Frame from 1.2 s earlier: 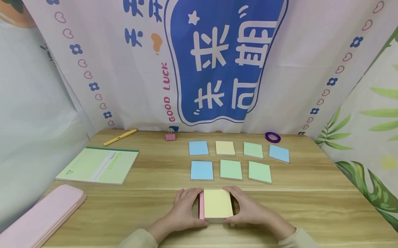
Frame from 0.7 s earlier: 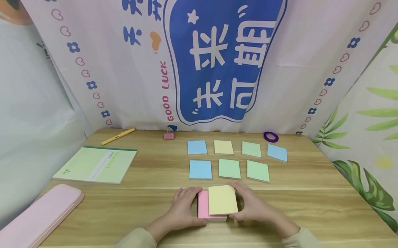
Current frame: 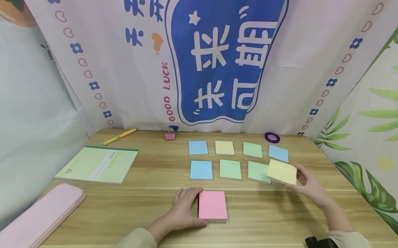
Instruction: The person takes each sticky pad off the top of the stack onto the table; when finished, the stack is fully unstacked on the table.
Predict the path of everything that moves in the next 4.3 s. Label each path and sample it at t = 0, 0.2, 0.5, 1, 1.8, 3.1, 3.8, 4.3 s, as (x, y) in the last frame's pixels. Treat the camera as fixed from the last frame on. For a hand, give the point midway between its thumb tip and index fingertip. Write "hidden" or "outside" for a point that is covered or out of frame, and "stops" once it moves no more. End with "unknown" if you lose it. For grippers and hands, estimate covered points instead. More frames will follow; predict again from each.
yellow sticky pad: (282, 172) (290, 172) (289, 176) stops
pink sticky pad: (213, 205) (213, 205) (213, 205) (213, 205) (213, 205) (226, 207) (256, 204) (258, 203)
right hand: (282, 174) (289, 174) (288, 177) (289, 178) (247, 177) (223, 208) (253, 205) (256, 202)

